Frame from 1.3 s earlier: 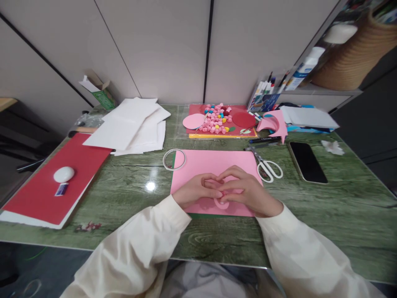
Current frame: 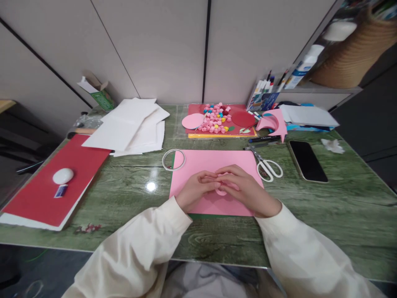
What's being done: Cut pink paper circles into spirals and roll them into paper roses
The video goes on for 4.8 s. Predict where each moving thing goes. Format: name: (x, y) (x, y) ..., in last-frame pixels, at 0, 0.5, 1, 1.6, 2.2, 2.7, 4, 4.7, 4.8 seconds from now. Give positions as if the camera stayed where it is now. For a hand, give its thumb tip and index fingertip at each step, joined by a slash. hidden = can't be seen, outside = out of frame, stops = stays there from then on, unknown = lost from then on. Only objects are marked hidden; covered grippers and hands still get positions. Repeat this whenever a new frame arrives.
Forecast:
pink paper spiral rose: (221, 189) (220, 185) (217, 179) (223, 179) (221, 183) (222, 200) (223, 191) (223, 192) (223, 195)
left hand: (220, 185)/(218, 178) (220, 184)/(216, 175) (213, 177)/(210, 172) (223, 186)/(216, 180) (221, 186)/(216, 172) (222, 202)/(224, 184) (221, 196)/(221, 180) (222, 197)/(222, 182) (221, 198)/(223, 183)
right hand: (221, 185)/(214, 183) (219, 186)/(216, 181) (220, 179)/(217, 165) (228, 177)/(224, 163) (225, 181)/(220, 180) (221, 201)/(215, 202) (221, 195)/(220, 193) (225, 194)/(220, 192) (226, 195)/(219, 192)

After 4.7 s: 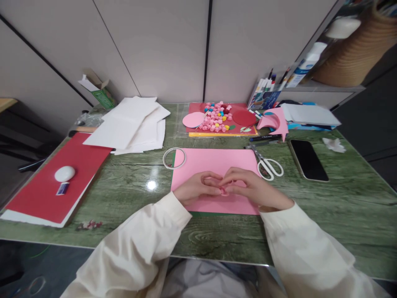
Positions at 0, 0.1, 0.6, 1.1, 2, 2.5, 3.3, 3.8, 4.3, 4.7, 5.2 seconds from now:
pink paper spiral rose: (224, 190) (224, 193) (225, 190) (223, 193) (219, 184) (219, 183) (221, 186) (221, 186) (219, 180) stops
left hand: (222, 194)/(223, 180) (222, 196)/(223, 182) (224, 195)/(223, 180) (223, 197)/(223, 183) (223, 189)/(219, 171) (219, 187)/(220, 172) (224, 191)/(220, 175) (223, 191)/(220, 175) (219, 185)/(218, 170) stops
right hand: (226, 192)/(220, 190) (227, 193)/(219, 190) (225, 192)/(223, 192) (227, 193)/(220, 191) (223, 187)/(219, 184) (225, 187)/(221, 184) (224, 187)/(224, 189) (225, 188)/(226, 187) (222, 182)/(220, 180) stops

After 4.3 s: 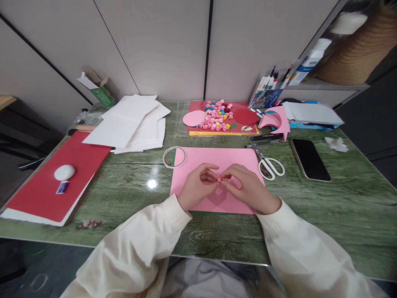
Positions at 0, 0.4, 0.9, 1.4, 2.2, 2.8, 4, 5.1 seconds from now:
left hand: (220, 184)/(218, 170) (217, 182)/(217, 168) (219, 182)/(218, 169) (220, 182)/(216, 168) (221, 182)/(218, 169) (215, 182)/(222, 174) (221, 181)/(215, 169) (217, 184)/(218, 180)

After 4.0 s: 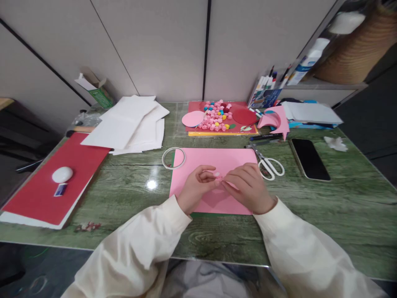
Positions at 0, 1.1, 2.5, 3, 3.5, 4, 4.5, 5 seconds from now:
left hand: (220, 182)/(215, 170) (216, 185)/(217, 181) (223, 186)/(217, 173) (223, 185)/(220, 175) (223, 184)/(224, 179) (223, 185)/(224, 181) stops

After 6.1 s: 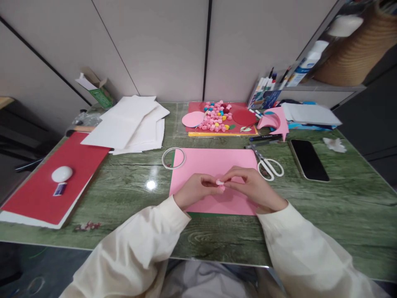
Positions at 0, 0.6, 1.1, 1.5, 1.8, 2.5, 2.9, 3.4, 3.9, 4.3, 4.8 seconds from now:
pink paper spiral rose: (221, 185) (221, 186) (221, 186) (221, 186) (220, 188) (219, 184) (221, 185) (221, 187) (222, 191) (224, 196) (224, 197)
left hand: (226, 192)/(223, 189) (226, 191)/(222, 189) (227, 192)/(223, 189) (226, 192)/(223, 189) (226, 193)/(222, 190) (225, 189)/(224, 187) (225, 190)/(223, 187) (226, 191)/(224, 189) (227, 196)/(226, 193) (228, 204)/(228, 199) (229, 203)/(229, 199)
right hand: (225, 184)/(220, 182) (225, 184)/(221, 183) (225, 185)/(219, 184) (224, 183)/(220, 184) (224, 184)/(220, 184) (226, 183)/(222, 181) (224, 183)/(222, 182) (224, 183)/(219, 184) (226, 187)/(221, 188) (227, 194)/(223, 195) (227, 195)/(220, 195)

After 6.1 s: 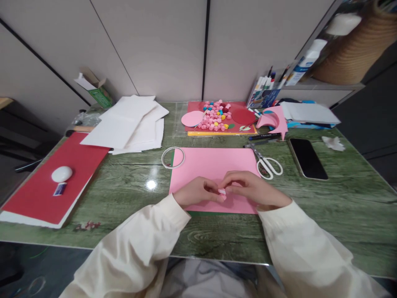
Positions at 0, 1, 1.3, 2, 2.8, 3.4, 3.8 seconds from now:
left hand: (227, 201)/(225, 197) (225, 199)/(225, 195) (223, 197)/(224, 197) (222, 197)/(223, 196) (223, 199)/(224, 198) (228, 207)/(225, 207) (228, 208)/(225, 205)
right hand: (226, 190)/(221, 192) (226, 189)/(220, 191) (224, 188)/(220, 191) (225, 187)/(219, 192) (225, 188)/(221, 193) (224, 187)/(223, 190) (236, 157)/(236, 158)

